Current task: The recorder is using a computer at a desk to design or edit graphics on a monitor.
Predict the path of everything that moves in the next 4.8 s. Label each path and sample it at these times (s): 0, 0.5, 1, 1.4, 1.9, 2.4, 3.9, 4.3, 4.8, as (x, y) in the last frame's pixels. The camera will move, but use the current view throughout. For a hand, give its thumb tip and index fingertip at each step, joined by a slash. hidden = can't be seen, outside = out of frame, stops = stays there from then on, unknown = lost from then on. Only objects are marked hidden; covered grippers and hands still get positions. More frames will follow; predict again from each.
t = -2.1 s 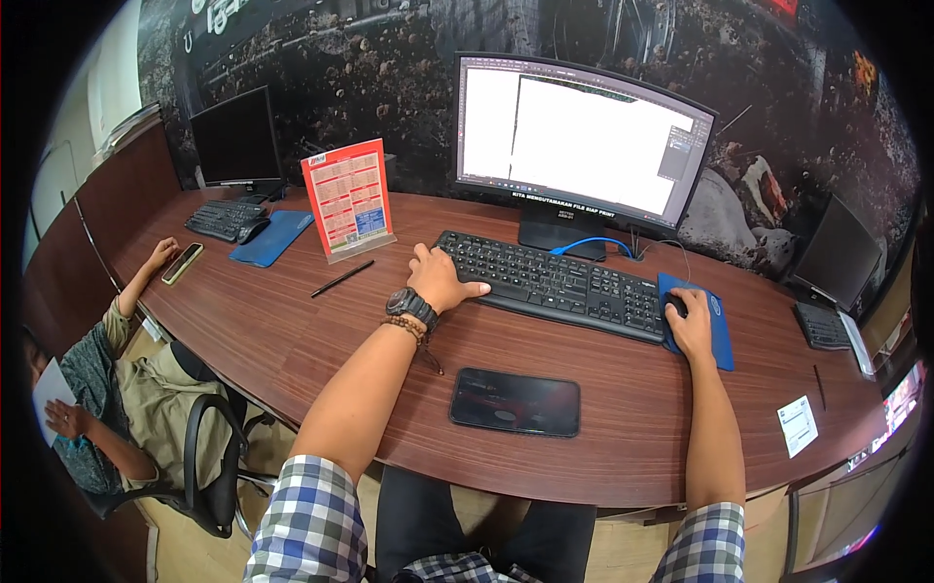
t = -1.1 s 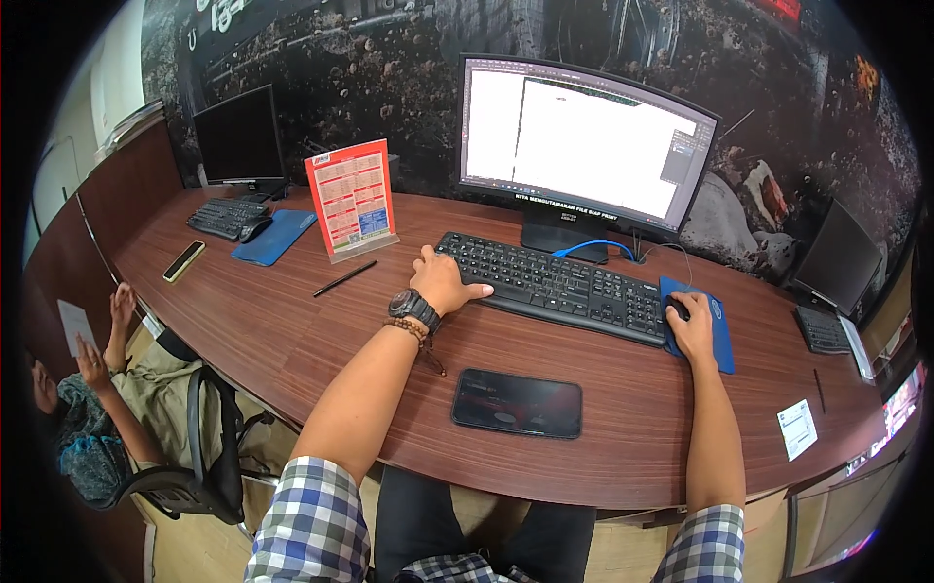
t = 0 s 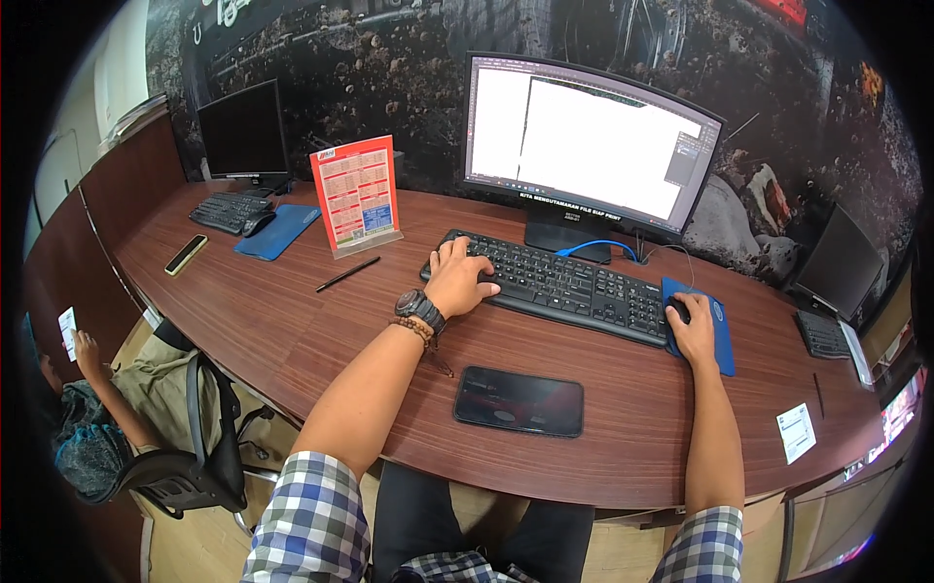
left hand: (495, 294)/(489, 270) (496, 291)/(466, 252) (497, 291)/(468, 256) (505, 292)/(487, 256) (516, 286)/(495, 258) (509, 288)/(489, 262) (507, 297)/(482, 272) (509, 292)/(476, 253) (509, 295)/(488, 265)

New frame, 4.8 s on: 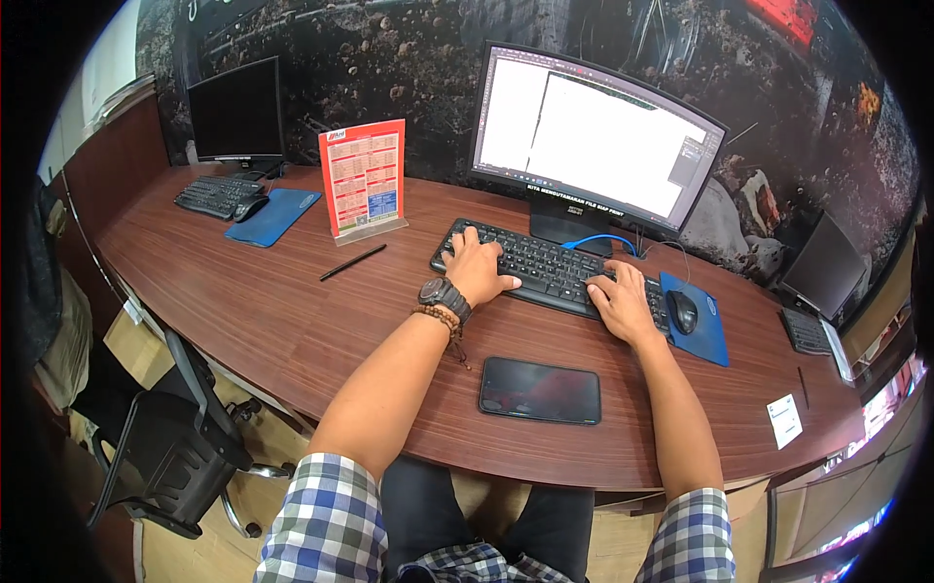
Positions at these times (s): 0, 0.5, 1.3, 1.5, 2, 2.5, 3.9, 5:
left hand: (516, 286)/(494, 256) (517, 275)/(493, 255) (511, 267)/(499, 252) (513, 271)/(495, 255) (524, 265)/(496, 242) (528, 271)/(493, 252) (519, 275)/(499, 257) (516, 274)/(499, 255)
right hand: (592, 290)/(592, 283) (579, 283)/(576, 271) (544, 282)/(545, 270) (544, 282)/(545, 267) (544, 278)/(547, 263) (547, 280)/(550, 263) (672, 302)/(677, 291) (673, 303)/(678, 292)

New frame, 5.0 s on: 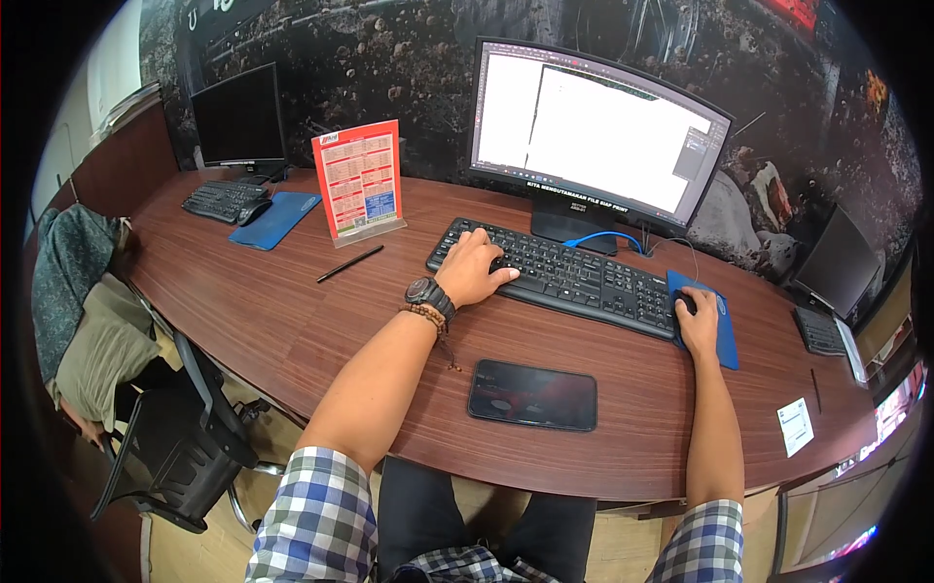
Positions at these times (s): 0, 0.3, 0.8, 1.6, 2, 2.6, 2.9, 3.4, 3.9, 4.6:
right hand: (681, 302)/(686, 291) (681, 302)/(686, 290) (681, 302)/(686, 290) (681, 302)/(685, 290) (680, 302)/(686, 290) (681, 302)/(686, 290) (681, 302)/(686, 290) (681, 302)/(687, 288) (591, 286)/(590, 270) (590, 292)/(592, 278)

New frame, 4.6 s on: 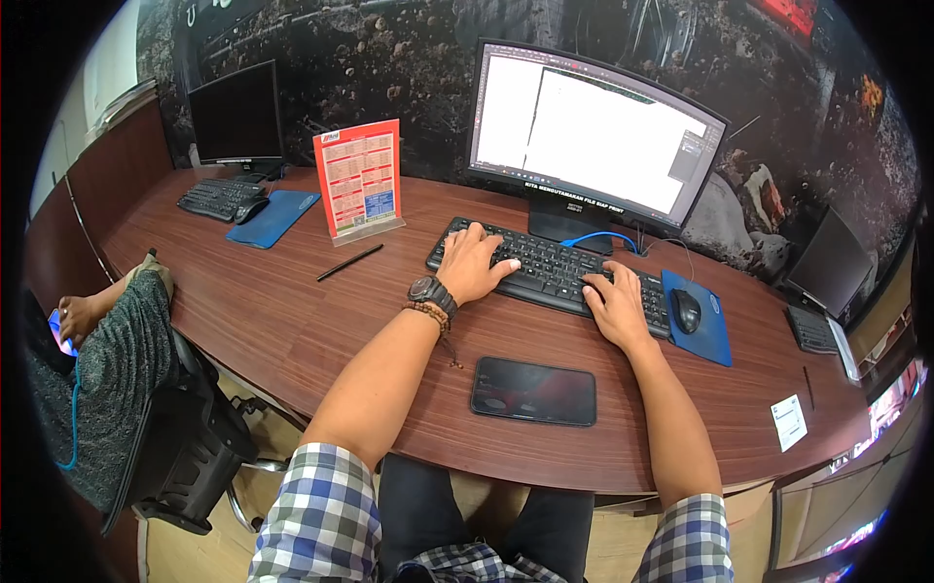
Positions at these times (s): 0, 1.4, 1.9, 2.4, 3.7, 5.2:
left hand: (515, 264)/(497, 241) (517, 284)/(496, 253) (517, 284)/(497, 253) unknown

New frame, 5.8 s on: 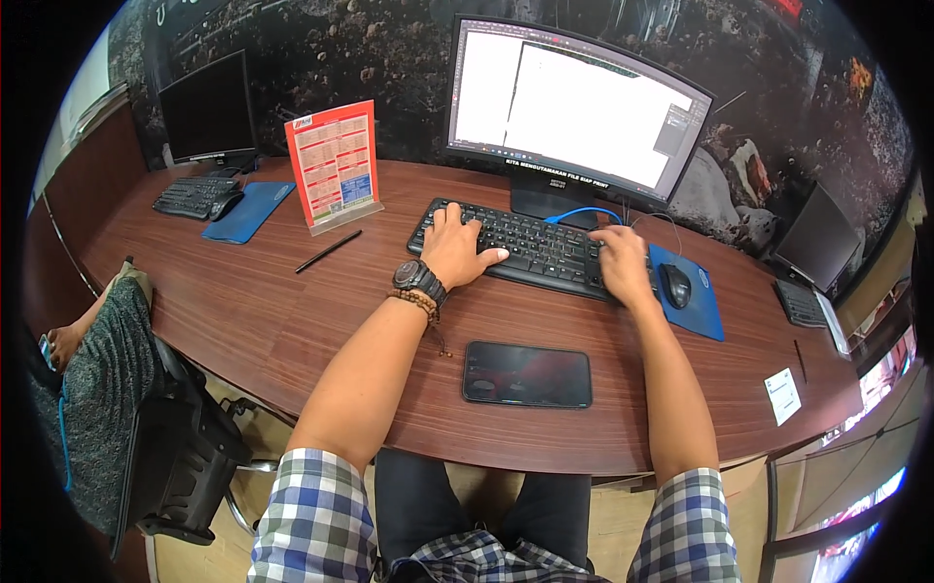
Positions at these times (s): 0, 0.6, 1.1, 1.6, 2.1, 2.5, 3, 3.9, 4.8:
right hand: (601, 250)/(588, 238) (617, 260)/(607, 256) stops

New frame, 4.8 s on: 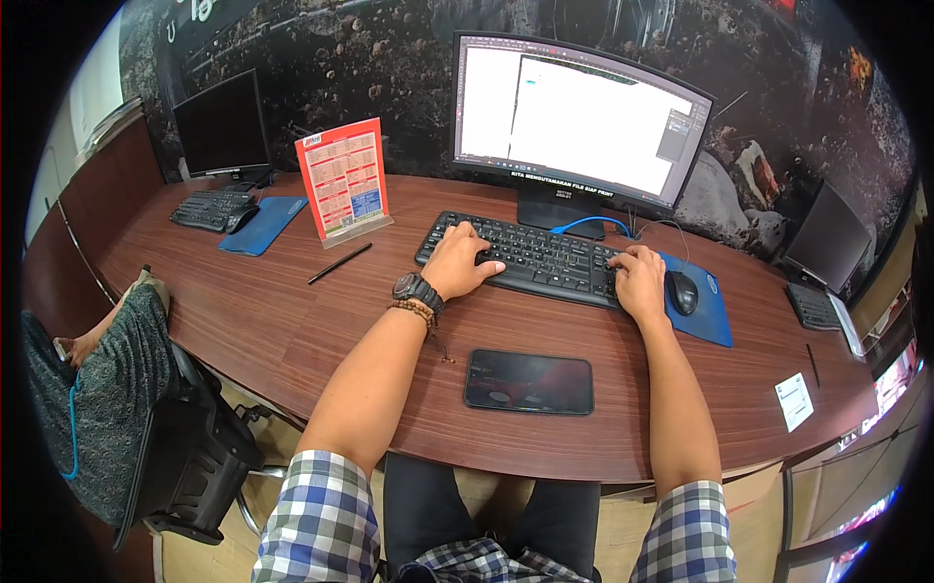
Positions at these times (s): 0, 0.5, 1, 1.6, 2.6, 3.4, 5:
left hand: (501, 267)/(485, 246) (494, 271)/(469, 248) (498, 268)/(468, 238) (494, 257)/(481, 236) stops
right hand: (623, 270)/(613, 266) (625, 270)/(615, 264) (622, 269)/(612, 269) (622, 267)/(613, 263) (621, 268)/(614, 264) (622, 269)/(614, 266) (525, 258)/(528, 251)

